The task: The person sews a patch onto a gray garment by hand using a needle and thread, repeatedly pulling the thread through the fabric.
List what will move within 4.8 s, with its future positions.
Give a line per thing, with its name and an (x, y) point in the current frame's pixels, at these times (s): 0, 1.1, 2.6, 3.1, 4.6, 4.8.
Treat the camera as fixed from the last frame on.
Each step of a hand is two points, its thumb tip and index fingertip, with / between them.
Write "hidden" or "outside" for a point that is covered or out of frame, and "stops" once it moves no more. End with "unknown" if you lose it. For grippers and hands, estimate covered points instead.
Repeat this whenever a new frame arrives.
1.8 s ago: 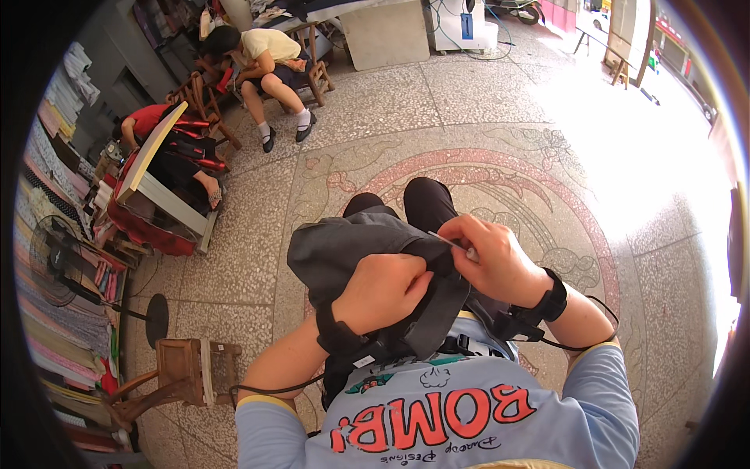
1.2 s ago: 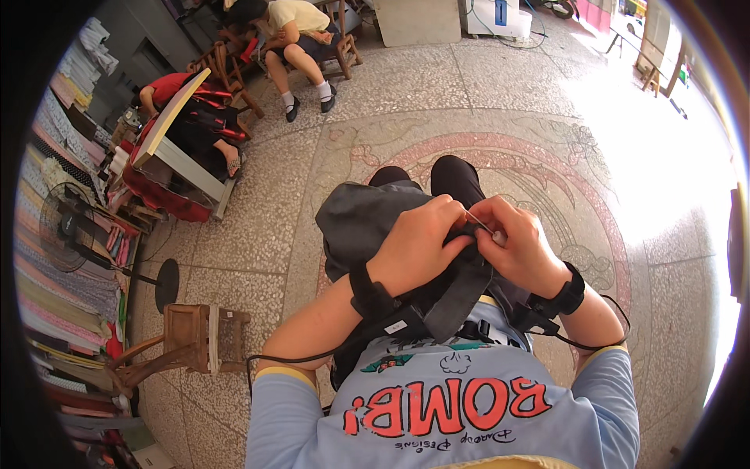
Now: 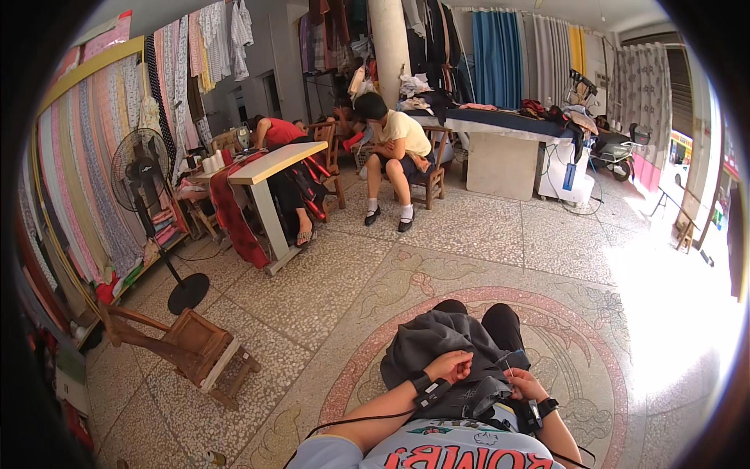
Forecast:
dark gray garment: (451, 358) (450, 352) (465, 358) (470, 357) (464, 357) (464, 357)
white-handled needle tool: (512, 375) (506, 373) (522, 350) (521, 343) (515, 368) (515, 369)
left hand: (469, 353)/(467, 361) (463, 355)/(463, 362) (492, 356)/(485, 352) (494, 346)/(502, 328) (492, 358)/(491, 353) (492, 357)/(491, 353)
right hand: (506, 380)/(503, 377) (502, 379)/(498, 375) (513, 350)/(513, 343) (514, 349)/(517, 342) (518, 374)/(510, 367) (518, 374)/(510, 367)

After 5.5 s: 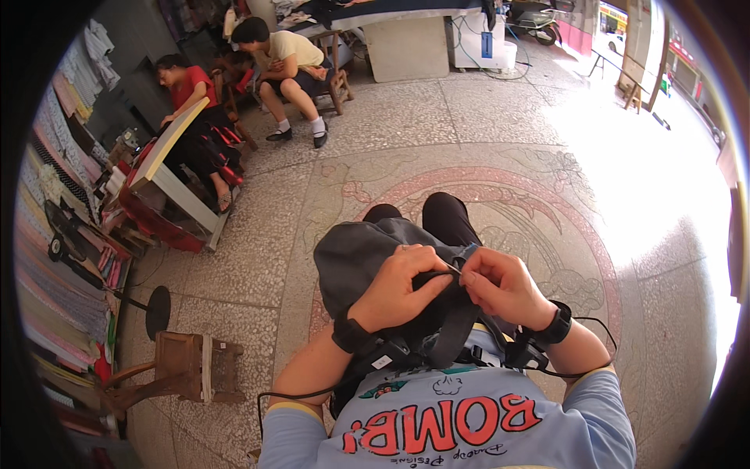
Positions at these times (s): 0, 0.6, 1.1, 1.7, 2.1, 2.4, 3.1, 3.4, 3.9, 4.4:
dark gray garment: (396, 283) (397, 277) (401, 283) (409, 281) (407, 281) (409, 283) (411, 284) (410, 283) stops
white-handled needle tool: (464, 276) (518, 247) (479, 264) (483, 263) (474, 241) (478, 257) (488, 280) (485, 276) (481, 276) (620, 218)
left hand: (449, 283)/(446, 276) (453, 265)/(445, 259) (460, 282)/(458, 270) (447, 280)/(431, 279) (435, 279)/(421, 281) (453, 268)/(450, 248) (449, 271)/(447, 262) (448, 274)/(445, 265) (450, 280)/(449, 269) (461, 278)/(458, 270)
right hand: (471, 280)/(471, 284) (510, 247)/(508, 237) (477, 271)/(474, 261) (469, 266)/(474, 259) (471, 254)/(475, 248) (473, 268)/(471, 258) (497, 288)/(491, 287) (493, 282)/(489, 282) (486, 283)/(485, 282) (640, 214)/(632, 226)

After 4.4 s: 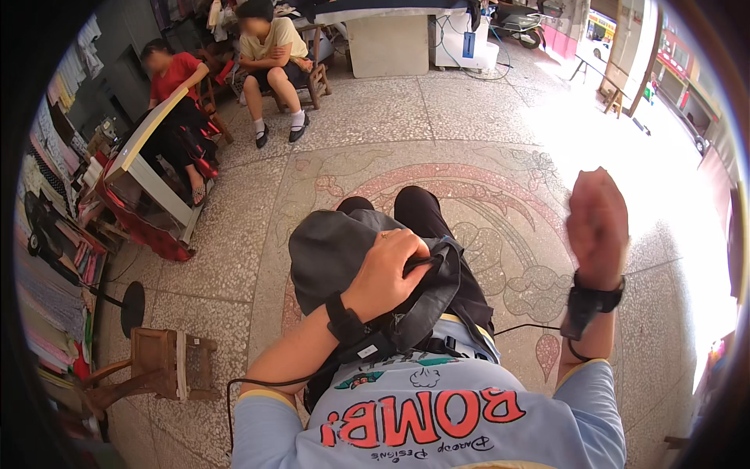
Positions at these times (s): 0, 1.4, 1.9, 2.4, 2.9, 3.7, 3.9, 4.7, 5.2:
white-handled needle tool: (593, 211) (454, 235) (458, 239) (441, 242) (430, 269) (549, 306) (533, 278) (484, 209) (368, 79)
left hand: (432, 269)/(429, 261) (403, 242)/(396, 184) (402, 252)/(406, 229) (400, 279)/(407, 274) (402, 273)/(406, 257) (394, 277)/(393, 263) (408, 279)/(406, 262) (389, 279)/(393, 267) (351, 263)/(349, 247)
right hand: (614, 207)/(606, 219) (449, 224)/(437, 233) (448, 248)/(445, 245) (431, 260)/(433, 248) (426, 280)/(425, 266) (529, 321)/(514, 339) (553, 468)/outside (484, 182)/(452, 162) (356, 76)/(336, 81)

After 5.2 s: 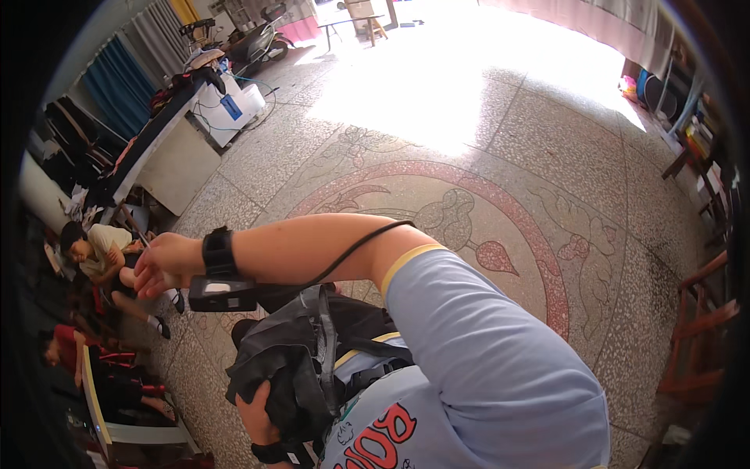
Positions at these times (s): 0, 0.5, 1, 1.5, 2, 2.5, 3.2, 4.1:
dark gray garment: (293, 361) (288, 370) (282, 381) (279, 383) (274, 385) stops
white-handled needle tool: (150, 252) (187, 282) (253, 325) (295, 347) (295, 338) (297, 329) (307, 357) (304, 359)
left hand: (262, 381)/(254, 369) (268, 396)/(261, 380) (274, 367)/(275, 355) (274, 374)/(278, 360) (288, 380)/(276, 358) (298, 378)/(262, 346) (287, 374)/(277, 366) (297, 374)/(286, 366)
right hand: (141, 260)/(136, 275) (74, 311)/(78, 323) (253, 349)/(244, 341) (298, 358)/(285, 353) (299, 363)/(302, 360) (294, 355)/(297, 355) (317, 358)/(313, 358) (312, 365)/(317, 360)

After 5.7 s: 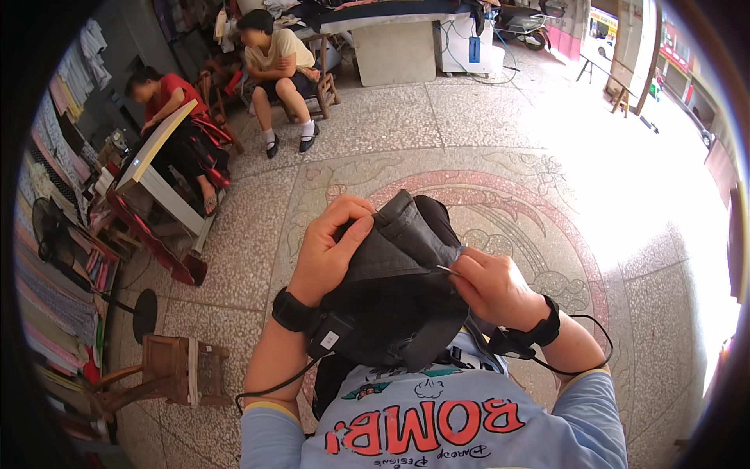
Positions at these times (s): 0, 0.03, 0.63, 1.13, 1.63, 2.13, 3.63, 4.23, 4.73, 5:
white-handled needle tool: (458, 273) (458, 277) (456, 278) (462, 268) (457, 269) (454, 289) (458, 266) (464, 265) (461, 265) (454, 273)
left hand: (372, 227)/(371, 226) (369, 222)/(368, 221) (414, 285)/(426, 274) (412, 284)/(429, 262) (421, 292)/(425, 271) (414, 288)/(420, 277) (416, 273)/(424, 265) (414, 274)/(414, 249) (422, 275)/(412, 253) (418, 276)/(421, 255)
right hand: (459, 277)/(461, 270) (457, 280)/(459, 273) (447, 285)/(453, 285) (449, 280)/(456, 277) (443, 282)/(448, 277) (458, 302)/(460, 300) (450, 283)/(454, 275) (441, 273)/(445, 271) (441, 272)/(448, 265) (433, 287)/(441, 283)

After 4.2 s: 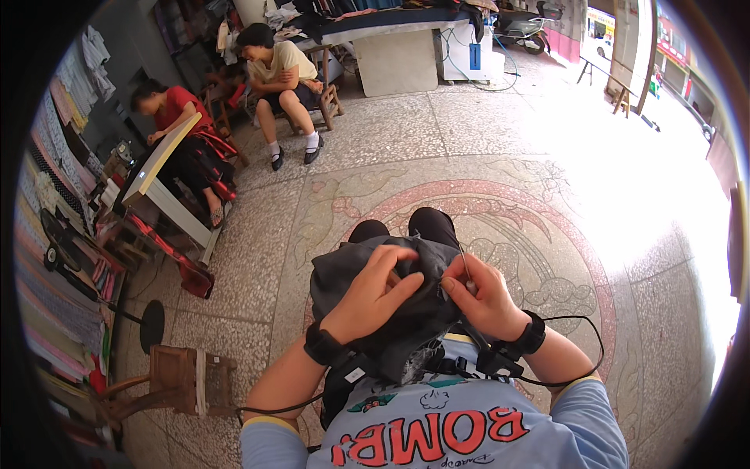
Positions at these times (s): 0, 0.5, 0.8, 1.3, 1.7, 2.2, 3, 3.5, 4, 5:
white-handled needle tool: (469, 277) (466, 276) (459, 285) (450, 304) (451, 299) (450, 297) (447, 295) (450, 276) (468, 266) (468, 291)
left hand: (419, 286)/(419, 262) (427, 288)/(417, 266) (423, 289)/(426, 268) (422, 283)/(425, 279) (419, 277)/(428, 281) (419, 276)/(425, 280) (421, 279)/(426, 283) (428, 276)/(441, 266) (426, 269)/(428, 267) (401, 301)/(396, 273)
right hand: (446, 285)/(450, 283) (446, 284)/(453, 277) (438, 299)/(446, 295) (455, 311)/(451, 317) (456, 306)/(454, 313) (453, 304)/(452, 310) (452, 303)/(449, 310) (455, 281)/(459, 304) (446, 282)/(451, 260) (458, 307)/(465, 304)

